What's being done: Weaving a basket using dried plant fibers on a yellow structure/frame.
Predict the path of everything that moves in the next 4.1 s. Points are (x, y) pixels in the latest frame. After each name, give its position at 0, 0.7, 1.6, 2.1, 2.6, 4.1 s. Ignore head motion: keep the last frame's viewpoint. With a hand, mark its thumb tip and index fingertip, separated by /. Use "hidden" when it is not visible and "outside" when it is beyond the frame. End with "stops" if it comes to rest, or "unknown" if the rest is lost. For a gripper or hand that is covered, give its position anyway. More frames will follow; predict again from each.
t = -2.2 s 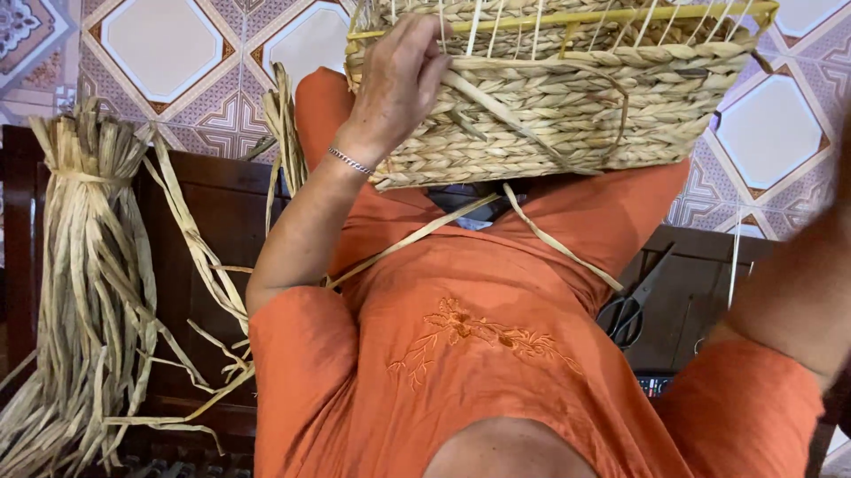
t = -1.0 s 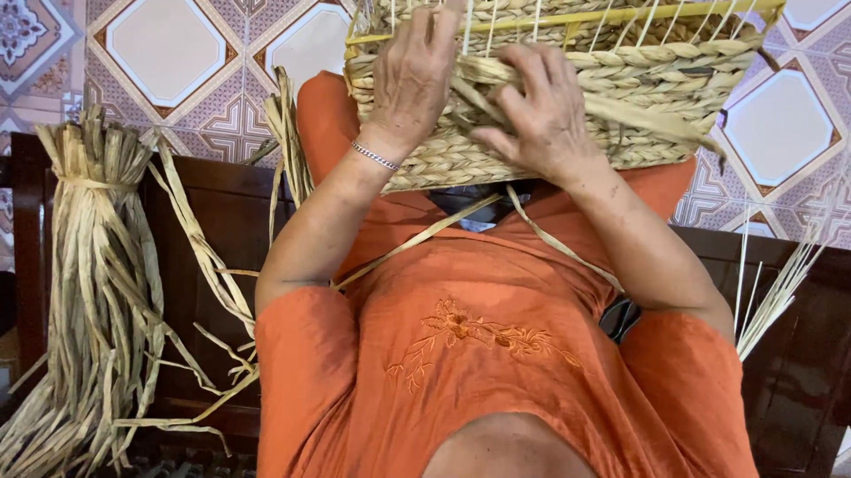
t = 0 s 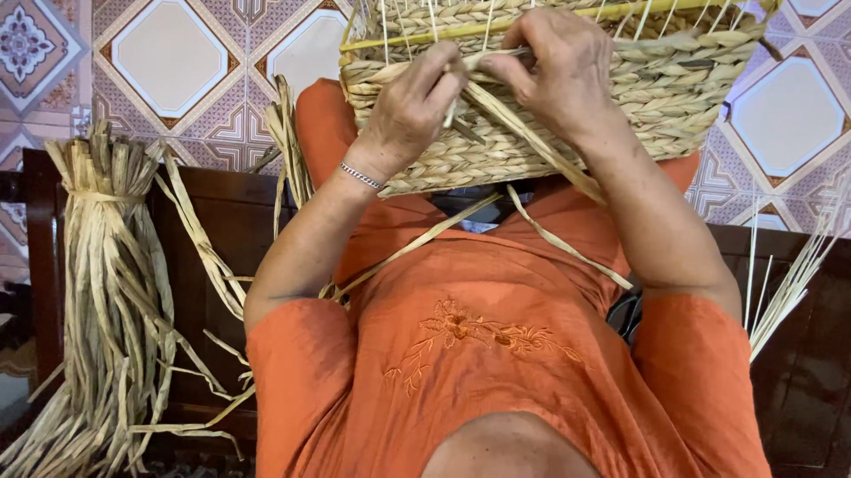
flat dried fiber strand with dark tip: (532, 137) (497, 117) (646, 91) (600, 127) (641, 105) (561, 141)
left hand: (450, 78)/(454, 76) (459, 41)/(470, 12) (484, 86)/(478, 73) (479, 54)/(471, 52) (468, 63)/(484, 40) (507, 40)/(503, 30)
right hand: (490, 60)/(517, 49) (503, 124)/(534, 99) (521, 68)/(538, 47) (510, 79)/(532, 63) (533, 110)/(547, 93) (550, 84)/(563, 82)

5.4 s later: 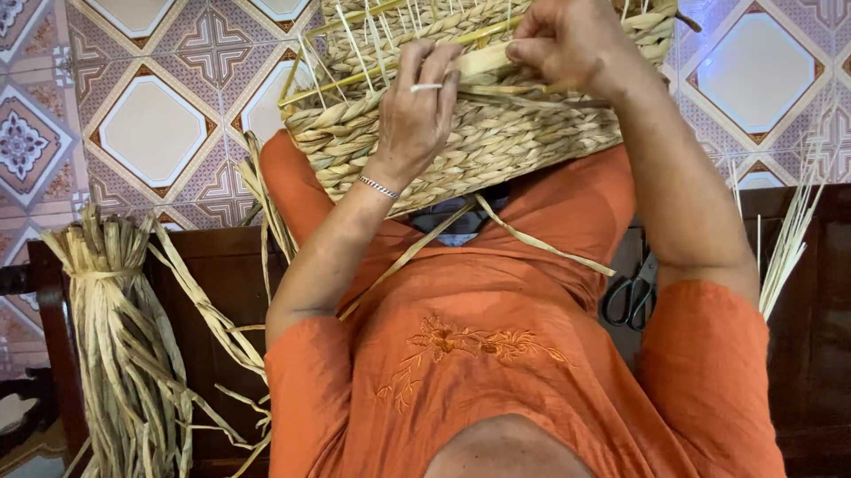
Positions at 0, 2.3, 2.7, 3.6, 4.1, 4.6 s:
woven basket on yellow frame: (472, 96) (499, 115) (499, 115) (486, 124) (476, 123) (472, 117)
flat dried fiber strand with dark tip: (499, 57) (610, 99) (614, 99) (605, 163) (553, 129) (553, 129)
left hand: (453, 71)/(450, 42) (447, 21)/(435, 22) (461, 80)/(471, 85) (526, 55)/(538, 31) outside/(500, 58) unknown
right hand: (512, 54)/(521, 54) (467, 104)/(474, 79) (458, 125)/(472, 90) (516, 121)/(518, 111) (520, 59)/(510, 39) (486, 31)/(482, 26)

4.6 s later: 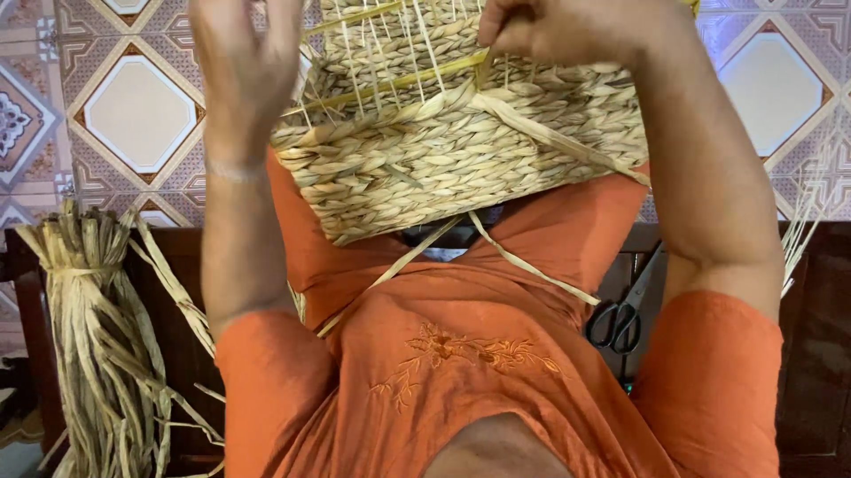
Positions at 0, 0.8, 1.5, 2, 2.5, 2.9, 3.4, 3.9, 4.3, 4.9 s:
woven basket on yellow frame: (472, 122) (457, 114) (432, 120) (445, 114) (441, 120) (447, 114) (447, 114) (447, 114) (447, 114) (453, 102)
long broad dried fiber strand: hidden hidden hidden hidden (172, 174) (447, 143) (470, 150) (579, 119) (593, 108) (612, 93)
thin dried fiber strand: hidden hidden hidden hidden (134, 231) (383, 227) (404, 216) (406, 199) (375, 216) (404, 200)
flat dried fiber strand with dark tip: (558, 141) (511, 134) (508, 140) (499, 144) (501, 144) (563, 161) (563, 161) (563, 161) (563, 161) (526, 151)
right hand: (490, 38)/(486, 34) (526, 120)/(540, 132) (539, 111)/(552, 123) (526, 110)/(547, 127) (529, 110)/(543, 104) (474, 154)/(466, 122) (506, 126)/(492, 102) (755, 62)/(758, 36) (768, 61)/(771, 41) (507, 65)/(510, 61)

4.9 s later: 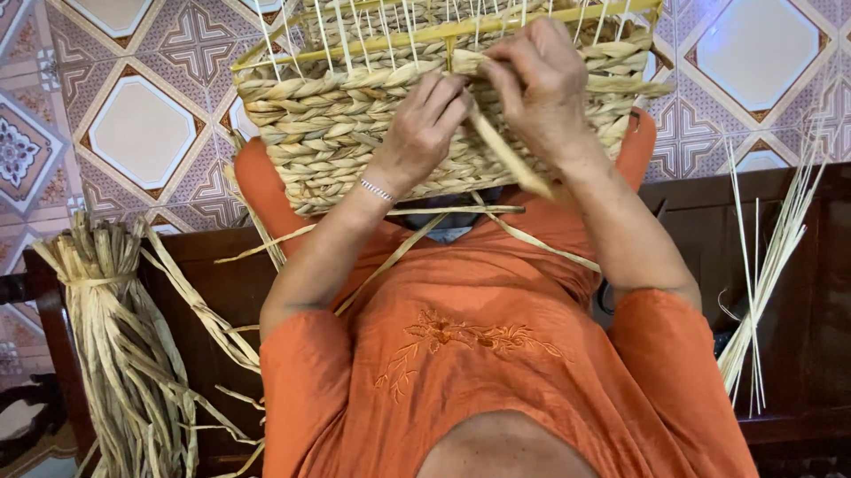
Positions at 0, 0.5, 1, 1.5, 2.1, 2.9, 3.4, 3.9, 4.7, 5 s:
long broad dried fiber strand: (605, 85) (625, 108) (532, 94) (543, 139) (524, 80) (648, 75) (541, 40) (616, 67) (553, 78) (668, 45)
flat dried fiber strand with dark tip: (512, 159) (550, 153) (685, 37) (682, 37) (541, 132) (517, 66) (592, 135) (587, 131) (575, 60) (561, 85)
left hand: (464, 109)/(465, 101) (466, 80)/(465, 74) (462, 69)/(486, 43) (481, 74)/(480, 45) (470, 40)/(464, 19) (486, 103)/(504, 53) (494, 67)/(487, 57) (484, 80)/(479, 83) (494, 38)/(508, 24) (502, 93)/(511, 70)
right hand: (493, 65)/(496, 61) (508, 54)/(510, 56) (558, 50)/(568, 40) (551, 39)/(560, 29) (514, 78)/(530, 61) (526, 48)/(526, 32) (534, 57)/(535, 45) (506, 58)/(536, 45) (571, 98)/(592, 85) (558, 51)/(574, 40)

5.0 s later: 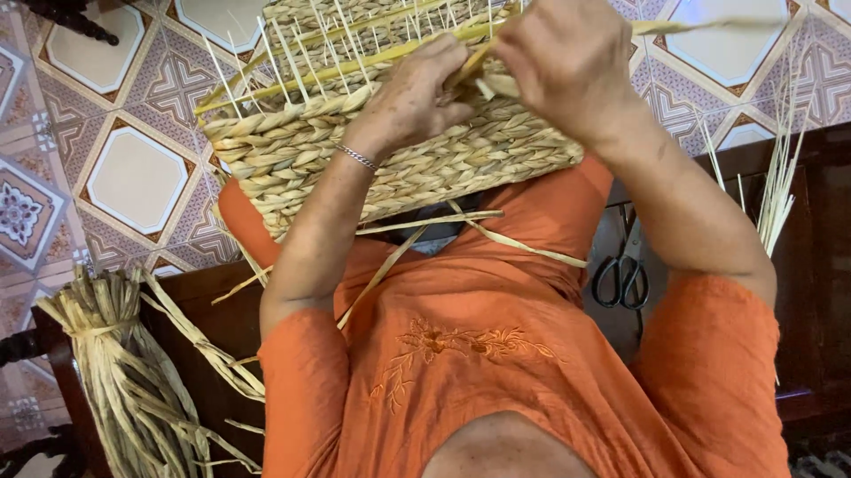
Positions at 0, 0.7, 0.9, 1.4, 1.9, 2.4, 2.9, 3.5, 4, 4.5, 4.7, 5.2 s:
woven basket on yellow frame: (396, 117) (395, 118) (391, 118) (386, 118) (393, 116) (388, 120) (384, 120) stops
long broad dried fiber strand: (612, 29) (603, 55) (524, 105) (519, 85) (606, 27) (521, 45) (621, 70) (526, 88) (532, 36) (621, 55) (527, 80) (549, 70)
flat dried fiber strand with dark tip: (499, 88) (522, 113) (505, 68) (606, 73) (651, 65) (558, 106) (522, 102) (538, 62) (573, 107) (535, 88) (566, 68) (570, 60)
left hand: (464, 99)/(469, 75) (460, 72)/(450, 78) (460, 38)/(451, 7) (453, 53)/(471, 26) (477, 100)/(490, 57) (487, 67)/(494, 45) (475, 66)/(463, 68) (469, 40)/(492, 19) (510, 75)/(504, 55) (499, 63)/(486, 69) (492, 35)/outside (488, 62)/(519, 19)
right hand: (503, 52)/(515, 40) (484, 59)/(513, 41) (511, 64)/(522, 59) (518, 95)/(518, 76) (514, 71)/(509, 55) (510, 61)/(514, 57) (503, 62)/(531, 54) (540, 103)/(552, 80) (558, 26)/(565, 19) (519, 51)/(550, 17) (536, 66)/(560, 53) (567, 85)/(582, 70)

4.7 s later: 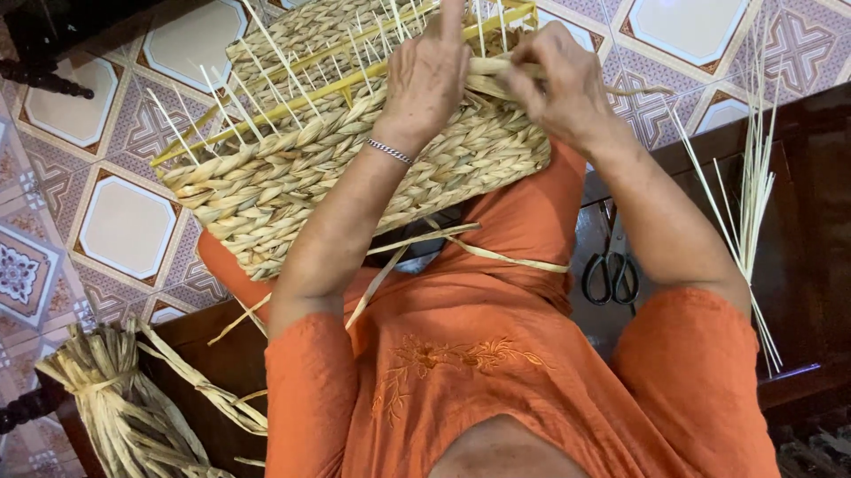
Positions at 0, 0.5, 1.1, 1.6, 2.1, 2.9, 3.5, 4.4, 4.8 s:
long broad dried fiber strand: (495, 85) (514, 73) (511, 41) (533, 39) (518, 78) (545, 14) (519, 44) (541, 14) outside
flat dried fiber strand with dark tip: (532, 69) (534, 61) (545, 117) (537, 100) (526, 61) (575, 75) (555, 82) (555, 38) (554, 82)
left hand: (456, 44)/(459, 2) (455, 72)/(478, 27) (473, 70)/(495, 30) (473, 68)/(474, 70) (474, 33)/outside (499, 47)/(500, 26) (487, 43)/(483, 43) (510, 45)/(514, 24) (496, 57)/(501, 21)
right hand: (501, 71)/(523, 56) (533, 86)/(546, 71) (528, 31)/(545, 43) (508, 51)/(540, 37) (526, 89)/(546, 60) (559, 4)/(568, 7) (516, 39)/(539, 39) unknown

